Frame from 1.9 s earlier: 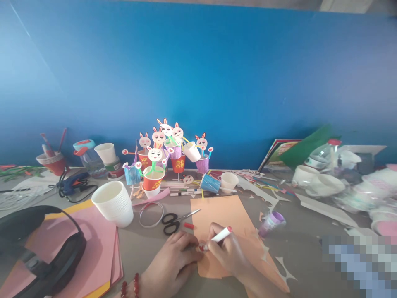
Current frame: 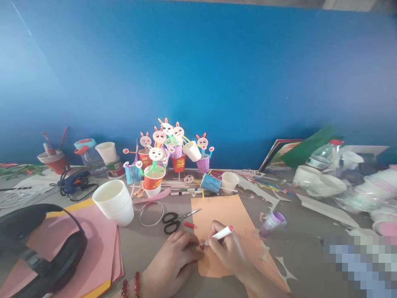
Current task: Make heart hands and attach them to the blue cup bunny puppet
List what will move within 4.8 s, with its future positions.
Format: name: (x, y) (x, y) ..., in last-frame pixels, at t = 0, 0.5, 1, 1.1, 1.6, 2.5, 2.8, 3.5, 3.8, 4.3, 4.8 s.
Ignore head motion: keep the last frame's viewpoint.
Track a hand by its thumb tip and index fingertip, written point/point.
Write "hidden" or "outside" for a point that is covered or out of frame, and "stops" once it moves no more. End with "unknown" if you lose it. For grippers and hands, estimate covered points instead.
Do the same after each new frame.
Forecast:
white marker with red end: (220, 234) (221, 234) (220, 235) (219, 235) (220, 235) (220, 234) (220, 234) (222, 232) (226, 235) (232, 229) (234, 235)
right hand: (211, 238)/(216, 243) (211, 238)/(216, 242) (210, 239)/(216, 244) (210, 239)/(216, 244) (210, 239)/(217, 244) (211, 238)/(216, 242) (210, 238)/(216, 242) (211, 234)/(216, 239) (212, 228)/(212, 233) (222, 235)/(225, 238) (221, 236)/(229, 242)

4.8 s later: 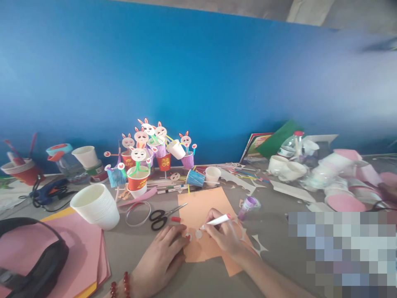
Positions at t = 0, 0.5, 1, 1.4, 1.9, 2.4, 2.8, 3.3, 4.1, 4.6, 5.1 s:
left hand: (178, 252)/(191, 244) (185, 254)/(195, 236) (183, 247)/(195, 243) (188, 255)/(201, 244) (192, 261)/(202, 242) (198, 264)/(203, 242) stops
right hand: (204, 225)/(211, 229) (201, 220)/(203, 226) (204, 221)/(206, 224) (205, 224)/(211, 228) (204, 228)/(210, 233) (204, 228)/(209, 232) (203, 228)/(208, 233) (204, 229)/(209, 233) (206, 226)/(212, 232) stops

